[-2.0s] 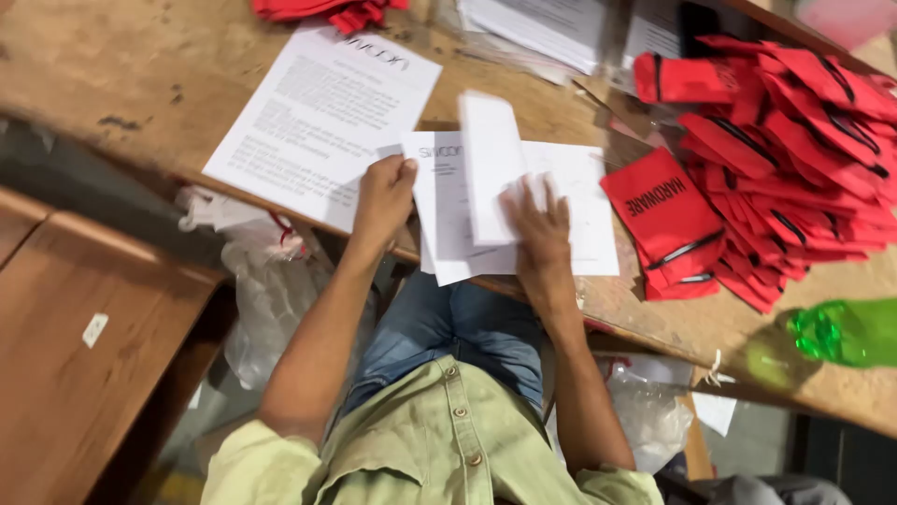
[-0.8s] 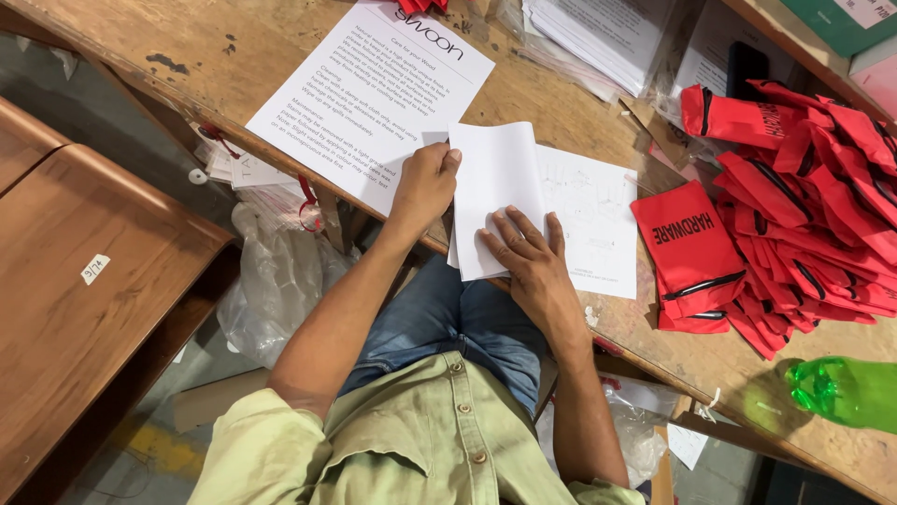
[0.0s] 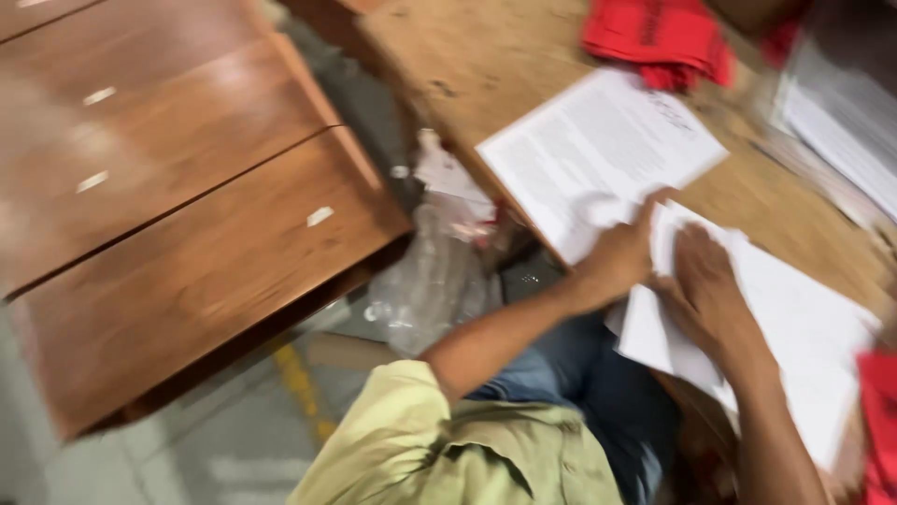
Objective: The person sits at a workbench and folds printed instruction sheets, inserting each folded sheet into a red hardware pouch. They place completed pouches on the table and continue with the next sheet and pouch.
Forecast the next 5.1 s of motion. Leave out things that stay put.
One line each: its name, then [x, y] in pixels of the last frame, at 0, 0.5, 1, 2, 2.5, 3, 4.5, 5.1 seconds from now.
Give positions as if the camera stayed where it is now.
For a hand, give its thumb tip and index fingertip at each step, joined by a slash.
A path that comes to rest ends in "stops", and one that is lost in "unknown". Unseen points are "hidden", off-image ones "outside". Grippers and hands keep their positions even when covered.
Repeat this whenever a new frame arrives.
folded white instruction sheet: [680, 295] [686, 300] [701, 291] stops
left hand: [670, 275]/[665, 185] [648, 251]/[661, 199] [658, 243]/[672, 192] [668, 234]/[677, 191] [668, 232]/[686, 190] [669, 231]/[688, 189] [687, 252]/[696, 237] [690, 253]/[696, 237]
right hand: [658, 280]/[682, 234] [723, 293]/[734, 267] [727, 385]/[751, 360] [727, 392]/[731, 397] [752, 392]/[760, 382] [722, 287]/[765, 267] [722, 252]/[759, 219] [725, 251]/[758, 220]

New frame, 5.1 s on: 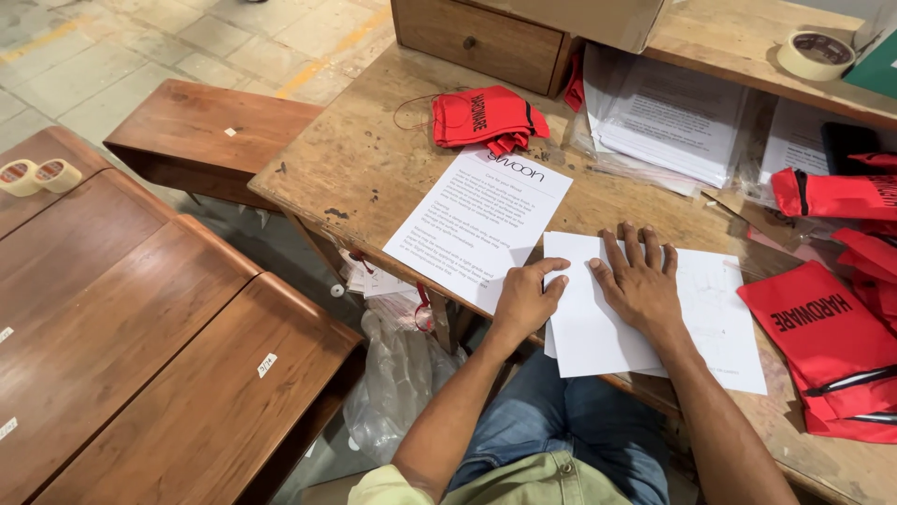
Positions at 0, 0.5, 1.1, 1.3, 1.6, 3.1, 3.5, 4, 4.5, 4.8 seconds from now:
folded white instruction sheet: [591, 304] [594, 307] [593, 309] [593, 310] [592, 308] [594, 309] [594, 307] [596, 289] [597, 279] [593, 280]
left hand: [566, 279]/[566, 264] [566, 281]/[567, 267] [567, 283]/[567, 269] [566, 283]/[568, 268] [566, 282]/[567, 269] [555, 274]/[563, 262] [554, 274]/[564, 262] [552, 259]/[561, 245] [548, 255]/[556, 241] [546, 256]/[552, 243]
right hand: [596, 265]/[609, 232] [596, 268]/[610, 234] [596, 269]/[610, 235] [597, 269]/[610, 236] [596, 268]/[610, 235] [598, 267]/[614, 232] [608, 270]/[618, 238] [644, 336]/[647, 301] [644, 331]/[650, 300] [609, 274]/[618, 246]

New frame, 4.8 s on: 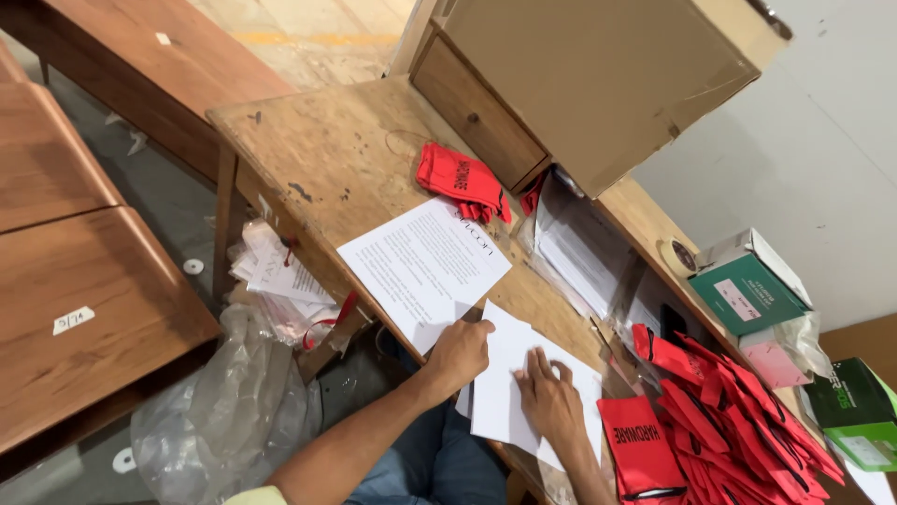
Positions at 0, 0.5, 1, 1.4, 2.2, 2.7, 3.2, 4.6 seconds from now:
folded white instruction sheet: [507, 376] [507, 382] [505, 382] [529, 377] [511, 355] [510, 355] [513, 365] [513, 374]
left hand: [482, 338]/[489, 329] [482, 343]/[489, 335] [486, 343]/[500, 331] [510, 350]/[552, 314] [491, 440]/[502, 404] [499, 424]/[509, 408] [504, 424]/[509, 408] [529, 421]/[549, 398]
right hand: [519, 376]/[532, 355] [521, 354]/[532, 333] [530, 352]/[572, 332] [543, 393]/[535, 385] [540, 384]/[550, 358] [534, 409]/[521, 372] [509, 438]/[517, 381] [555, 431]/[548, 411]

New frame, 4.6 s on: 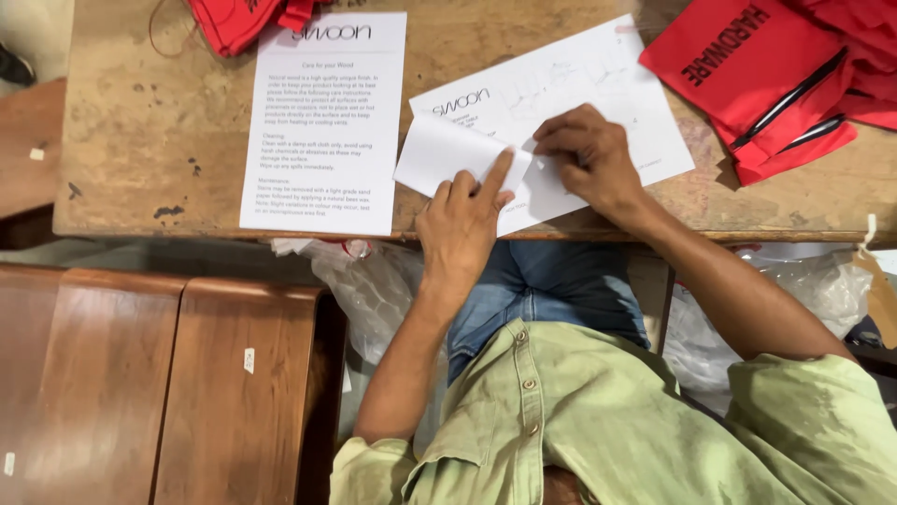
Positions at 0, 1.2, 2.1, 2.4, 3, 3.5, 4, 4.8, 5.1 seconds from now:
folded white instruction sheet: [460, 166] [467, 166] [481, 166] [491, 163] [481, 156] [492, 152] [471, 151] [474, 166] [474, 150]
red hardware pouch: [235, 14] [235, 14] [235, 14] [235, 14] [235, 14] [235, 14] [235, 14] [235, 14] outside
left hand: [513, 197]/[508, 159] [510, 194]/[519, 155] [472, 114]/[441, 80] [473, 113]/[419, 77] [439, 135]/[405, 95] [433, 139]/[414, 109] [408, 141]/[414, 131] [412, 157]/[411, 141] [414, 156]/[420, 142]
right hand: [566, 159]/[541, 149] [549, 197]/[529, 147] [539, 169]/[514, 139] [515, 146]/[494, 120] [473, 113]/[430, 89] [510, 130]/[518, 78] outside outside outside

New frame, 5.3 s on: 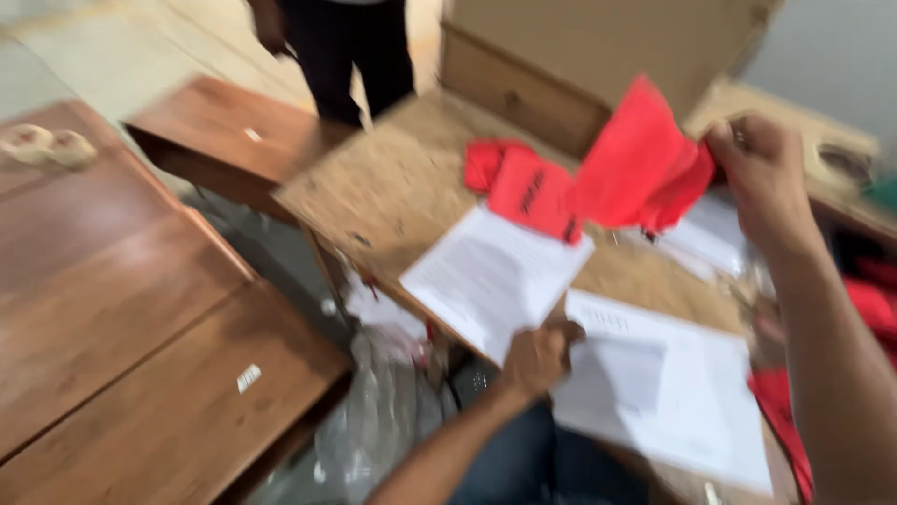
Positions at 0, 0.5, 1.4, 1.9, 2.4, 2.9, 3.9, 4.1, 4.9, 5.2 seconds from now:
folded white instruction sheet: [614, 373] [597, 409] [593, 383] [591, 394] [590, 397] [586, 371] [652, 307] [656, 303] [644, 294] [644, 294]
red hardware pouch: [642, 166] [628, 201] [516, 312] [514, 312] [516, 309] [514, 302] [543, 302] [529, 297] [541, 284] [551, 283]
left hand: [562, 335]/[566, 333] [553, 347]/[554, 353] [539, 336]/[556, 335] [542, 340]/[560, 341] [542, 342]/[559, 348] [532, 340]/[544, 350] [605, 329]/[599, 291] [604, 355]/[604, 314] [614, 328]/[617, 322] [610, 326]/[617, 313]
right hand: [714, 128]/[705, 146] [690, 233]/[669, 218] [582, 356]/[582, 308] [568, 324]/[581, 292] [559, 305]/[557, 293] [577, 319]/[575, 321] [660, 307]/[665, 283] [658, 308]/[649, 298] [621, 322]/[595, 316] [612, 326]/[586, 327]

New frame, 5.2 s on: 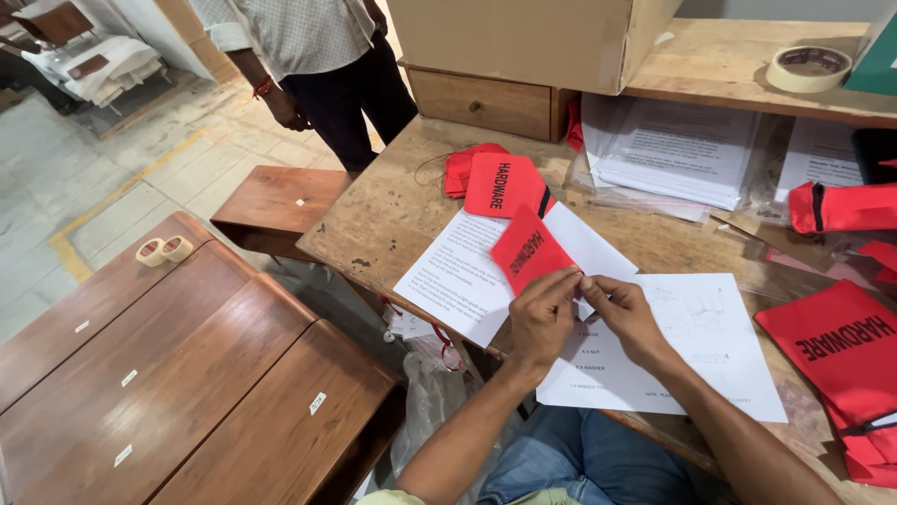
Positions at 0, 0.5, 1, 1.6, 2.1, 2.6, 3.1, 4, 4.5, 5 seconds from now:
folded white instruction sheet: [589, 250] [589, 250] [589, 250] [618, 256] [640, 253] [599, 314] [600, 326] [604, 327] [595, 338] [588, 339]
red hardware pouch: [534, 258] [526, 269] [535, 278] [527, 294] [522, 296] [515, 295] [514, 294] [515, 296] [510, 291] [510, 286]
left hand: [569, 283]/[572, 270] [571, 285]/[565, 277] [559, 300]/[547, 292] [539, 325]/[529, 313] [541, 315]/[538, 310] [540, 317]/[536, 315] [541, 306]/[536, 304] [544, 314]/[538, 315] [547, 310]/[540, 308] [553, 287]/[550, 284]
right hand: [587, 284]/[570, 292] [584, 288]/[575, 283] [597, 280]/[589, 279] [612, 278]/[613, 279] [641, 280]/[643, 257] [598, 348]/[602, 327] [589, 354]/[593, 327] [591, 346]/[589, 329] [580, 360]/[573, 342] [574, 370]/[559, 348]

